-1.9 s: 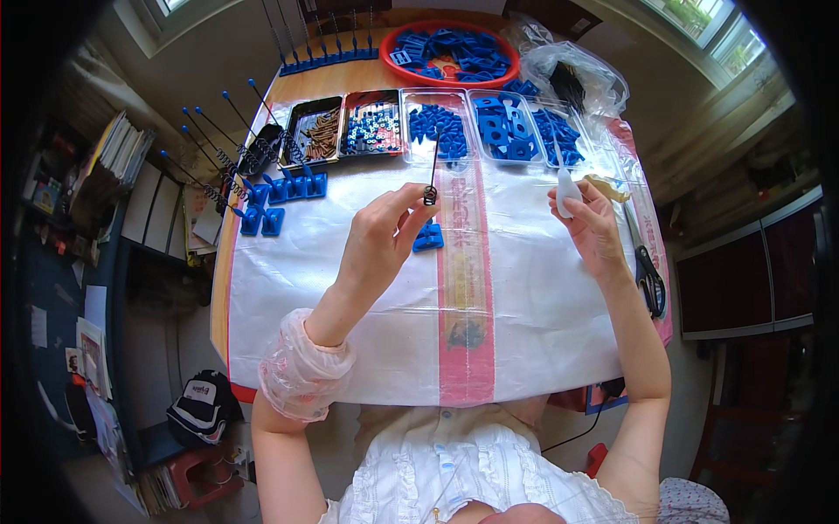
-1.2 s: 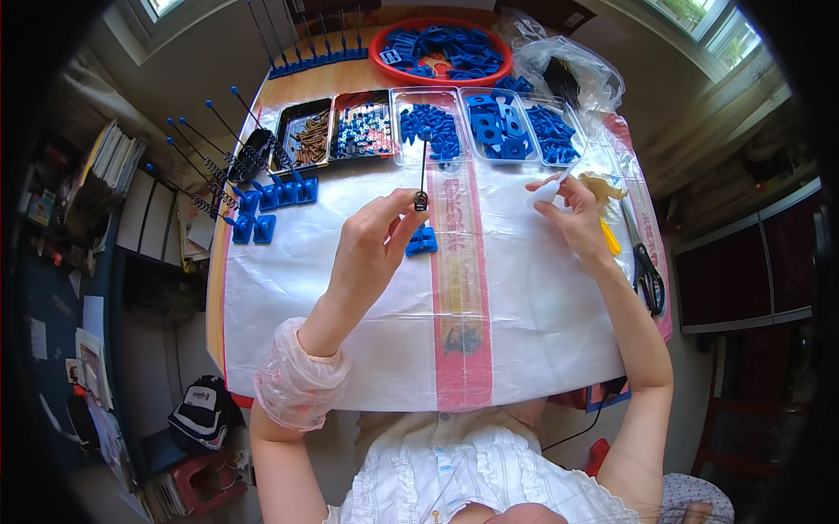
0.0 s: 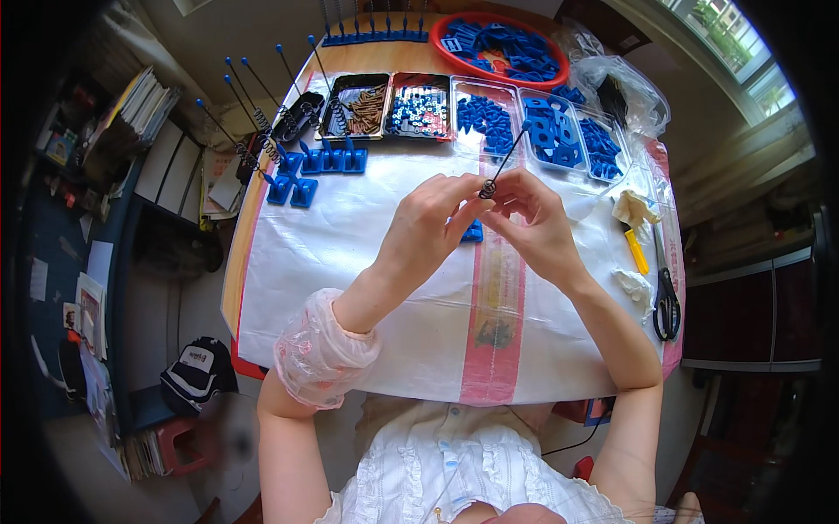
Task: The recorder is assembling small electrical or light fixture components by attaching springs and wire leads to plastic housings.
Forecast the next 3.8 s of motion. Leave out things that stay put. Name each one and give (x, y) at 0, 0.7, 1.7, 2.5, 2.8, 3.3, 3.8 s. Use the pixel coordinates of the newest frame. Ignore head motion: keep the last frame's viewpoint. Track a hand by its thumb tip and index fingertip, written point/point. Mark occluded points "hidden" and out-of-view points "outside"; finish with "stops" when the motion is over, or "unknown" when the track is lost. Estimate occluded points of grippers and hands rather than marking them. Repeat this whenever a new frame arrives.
black spring antenna rod with blue tip: (494, 179) (495, 179) (497, 182) (524, 196) (529, 201) (537, 203) (539, 204)
left hand: (483, 207)/(482, 188) (482, 208)/(485, 186) (482, 210)/(480, 190) (468, 249)/(461, 234) stops
right hand: (481, 214)/(487, 191) (481, 212)/(484, 175) (477, 213)/(482, 183) (491, 226)/(491, 207) (497, 230)/(493, 205) stops

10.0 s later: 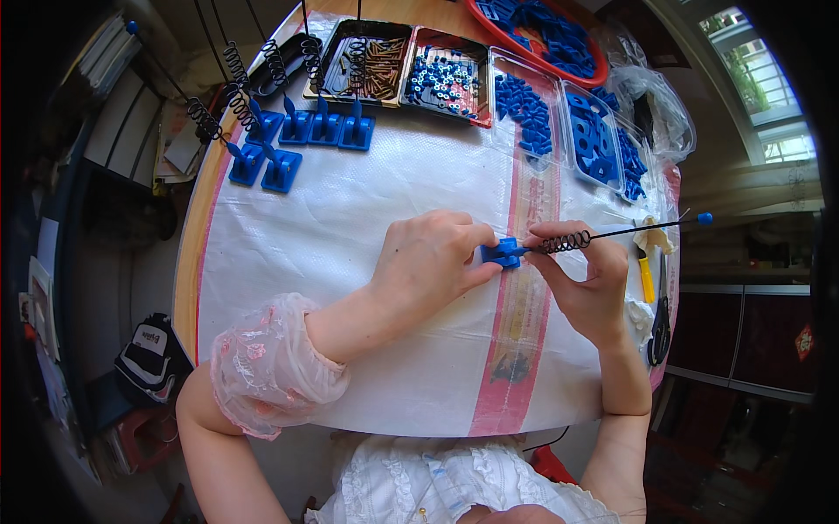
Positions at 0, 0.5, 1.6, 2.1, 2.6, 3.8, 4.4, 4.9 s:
black spring antenna rod with blue tip: (593, 237) (592, 238) (591, 238) (591, 238) hidden (579, 229) (559, 214) (562, 217)

